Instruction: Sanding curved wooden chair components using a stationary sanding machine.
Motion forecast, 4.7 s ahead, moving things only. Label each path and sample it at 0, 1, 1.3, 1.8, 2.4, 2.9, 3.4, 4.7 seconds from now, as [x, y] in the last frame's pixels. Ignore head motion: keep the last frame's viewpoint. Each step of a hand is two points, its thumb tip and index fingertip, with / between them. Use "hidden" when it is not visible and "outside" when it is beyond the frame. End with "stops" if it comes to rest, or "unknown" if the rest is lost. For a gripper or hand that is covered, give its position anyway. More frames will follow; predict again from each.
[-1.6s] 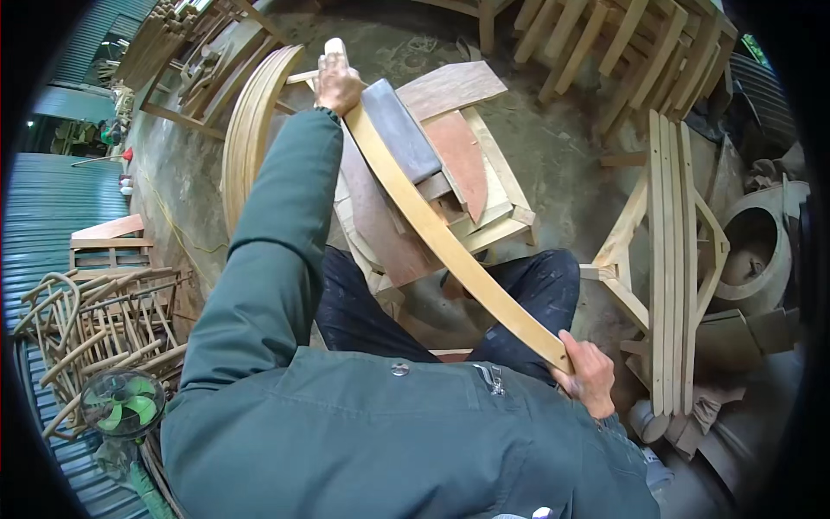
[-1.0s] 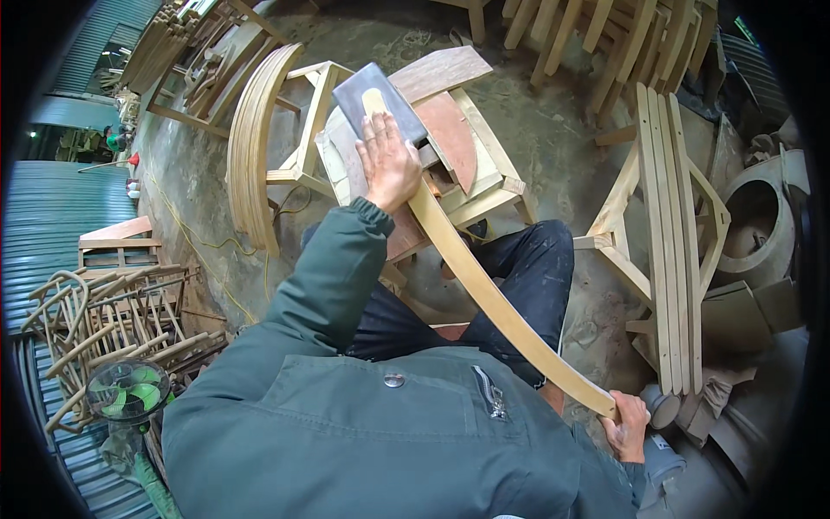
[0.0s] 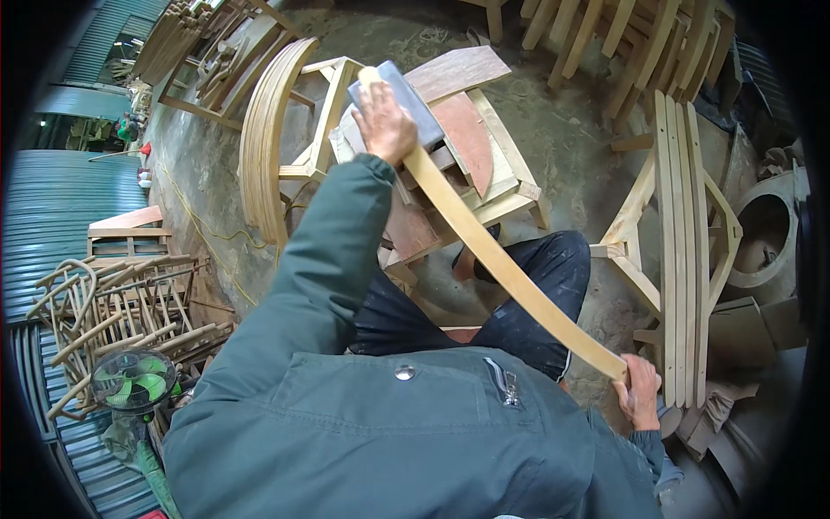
curved wooden chair slat: [475, 237] [435, 185] [423, 162] [418, 126] [432, 180] [404, 118] [387, 77] [391, 122]
left hand: [400, 111]/[380, 84] [374, 58]/[362, 39] [377, 44]/[361, 28] [397, 64]/[376, 44] [418, 119]/[393, 90] [390, 50]/[374, 30] [378, 19]/[364, 5] [403, 107]/[377, 78]
right hand: [617, 384]/[627, 359] [572, 351]/[572, 313] [544, 330]/[543, 287] [499, 252]/[502, 203] [540, 351]/[540, 325] [484, 262]/[471, 233] [446, 189]/[429, 158] [451, 208]/[429, 179]

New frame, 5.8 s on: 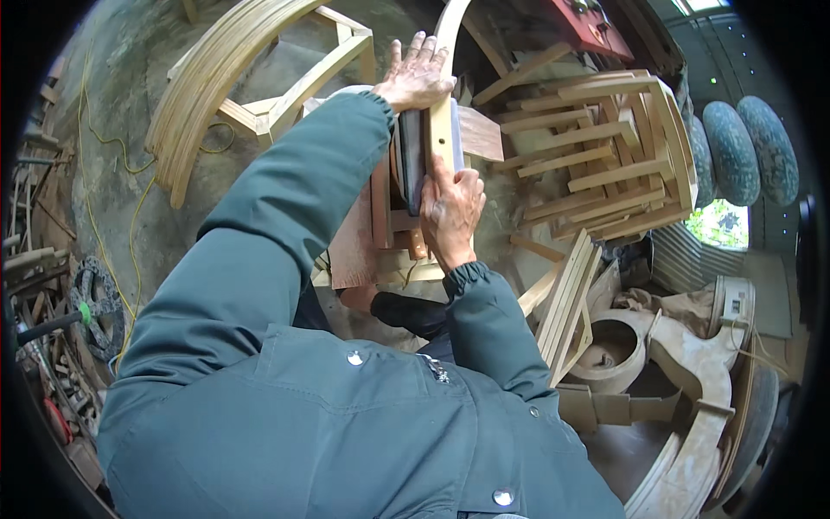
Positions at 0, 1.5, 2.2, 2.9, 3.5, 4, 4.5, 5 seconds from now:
curved wooden chair slat: [441, 78] [440, 177] [428, 102] [436, 235] [450, 115] [471, 281] [496, 337] [478, 327]
left hand: [449, 80]/[443, 46] [457, 136]/[450, 98] [432, 52]/[430, 24] [422, 253]/[411, 208] [346, 272]/[338, 237] [446, 243]/[462, 246] [512, 309]/[511, 314] [482, 213]/[459, 159]
right hand: [430, 182]/[435, 153] [459, 347]/[470, 325] [449, 256]/[457, 223] [466, 400]/[478, 371] [456, 169]/[458, 140] [482, 447]/[495, 422] [460, 472]/[470, 456] [457, 468]/[447, 462]

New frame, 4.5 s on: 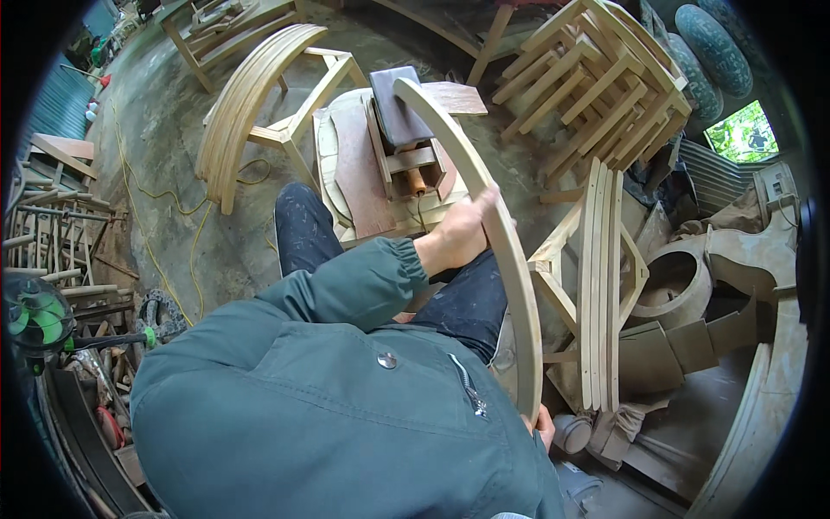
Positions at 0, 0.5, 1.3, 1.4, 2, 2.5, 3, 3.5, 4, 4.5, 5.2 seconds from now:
curved wooden chair slat: [501, 231] [485, 233] [469, 146] [468, 145] [431, 113] [465, 182] [527, 146] [463, 40] [444, 227] [436, 236] [421, 202]
left hand: [490, 182]/[500, 197] [454, 134]/[424, 104] [415, 61]/[393, 43] [414, 59]/[392, 41] [364, 40]/[344, 31] [429, 158]/[431, 116] [495, 154]/[497, 131] [517, 50]/[494, 54] [440, 162]/[416, 138] [413, 122]/[394, 96] [392, 83]/[380, 60]
right hand: [517, 420]/[528, 401] [514, 416]/[505, 415] [517, 311]/[512, 319] [516, 307]/[511, 316] [493, 243]/[488, 262] [515, 376]/[515, 374] unknown

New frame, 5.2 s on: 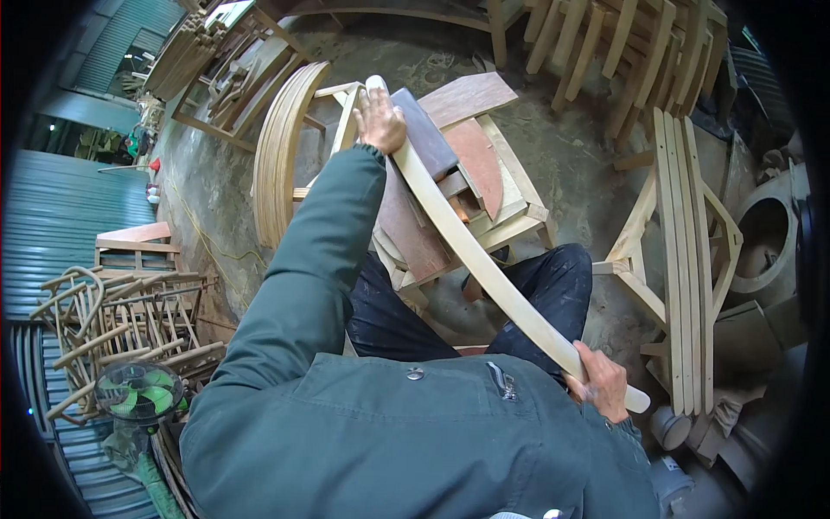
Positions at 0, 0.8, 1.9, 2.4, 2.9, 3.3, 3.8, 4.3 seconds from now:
curved wooden chair slat: [464, 244] [472, 265] [433, 184] [424, 128] [441, 185] [455, 214] [424, 152] [419, 117]
left hand: [403, 110]/[382, 88] [416, 131]/[396, 105] [382, 60]/[366, 46] [394, 64]/[376, 48] [430, 135]/[406, 108] [438, 151]/[413, 122] [410, 83]/[393, 61] [404, 62]/[400, 59]
right hand: [570, 376]/[581, 346] [589, 413]/[603, 388] [544, 329]/[552, 290] [505, 241]/[513, 199] [529, 317]/[541, 274] [549, 373]/[558, 338] [498, 289]/[489, 260] [469, 224]/[453, 190]

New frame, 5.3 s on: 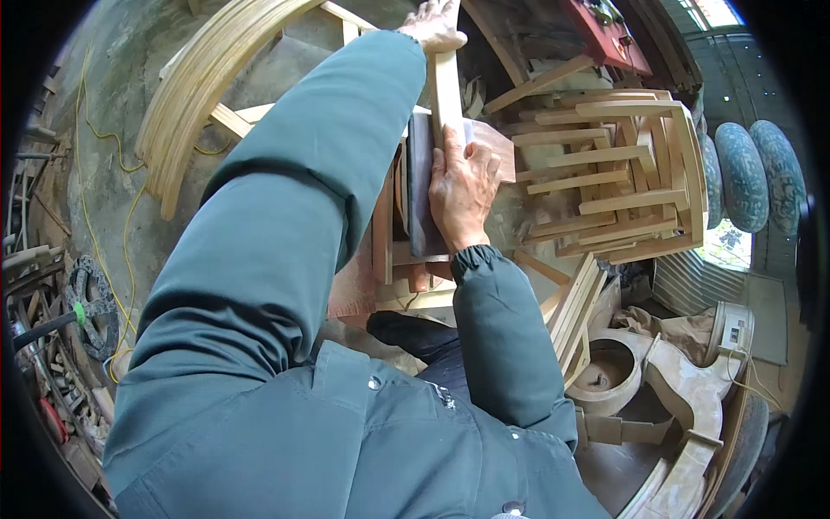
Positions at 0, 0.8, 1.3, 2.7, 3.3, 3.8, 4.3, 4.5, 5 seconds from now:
curved wooden chair slat: [445, 71] [447, 203] [450, 204] [435, 113] [445, 258] [450, 179] [431, 176] [433, 224] [429, 342]
left hand: [455, 38]/[447, 5] [457, 211]/[452, 156] [466, 186]/[459, 129] [447, 79]/[437, 35] [457, 265]/[450, 205] [463, 105]/[461, 62] [443, 92]/[439, 47] [442, 104]/[436, 57] [436, 172]/[435, 120]
right hand: [438, 156]/[448, 128] [440, 362]/[450, 344] [438, 344]/[447, 324] [441, 236]/[445, 203] [443, 403]/[462, 378] [453, 317]/[471, 286] [448, 336]/[462, 312] [451, 394]/[464, 376] [465, 466]/[475, 449]

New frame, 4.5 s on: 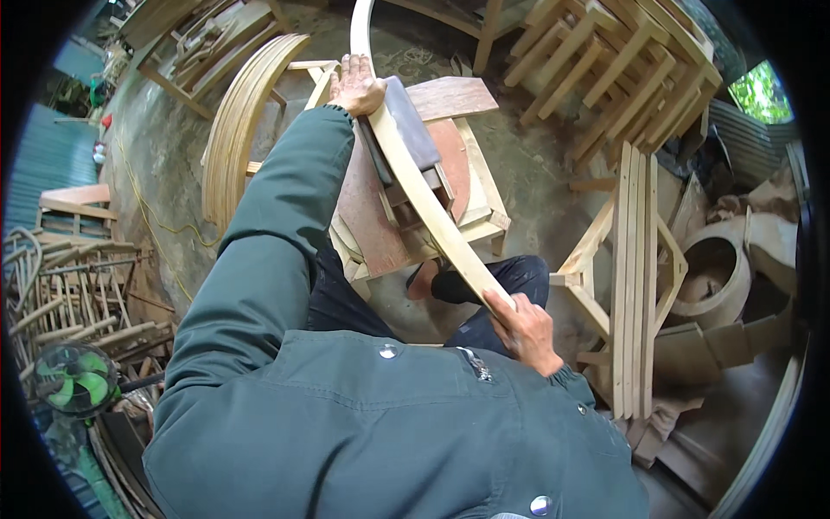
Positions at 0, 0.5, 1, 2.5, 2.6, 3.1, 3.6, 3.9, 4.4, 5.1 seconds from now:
curved wooden chair slat: [399, 158] [440, 259] [451, 316] [389, 129] [391, 116] [435, 201] [466, 214] [397, 112] [438, 198] [504, 216]
left hand: [379, 79]/[359, 54] [398, 125]/[377, 92] [410, 193]/[390, 153] [367, 61]/[353, 41] [355, 79]/[337, 56] [422, 197]/[422, 183] [478, 243]/[479, 234] [423, 240]/[430, 220] [419, 199]/[401, 163] [477, 189]/[471, 181]
right hand: [493, 317]/[490, 286] [552, 417]/[555, 389] [567, 448]/[567, 429] [465, 245]/[478, 208] [445, 213]/[459, 175] [500, 348]/[517, 308] [543, 389]/[560, 356] [456, 206]/[464, 172] [517, 336]/[524, 307] [556, 411]/[575, 390]

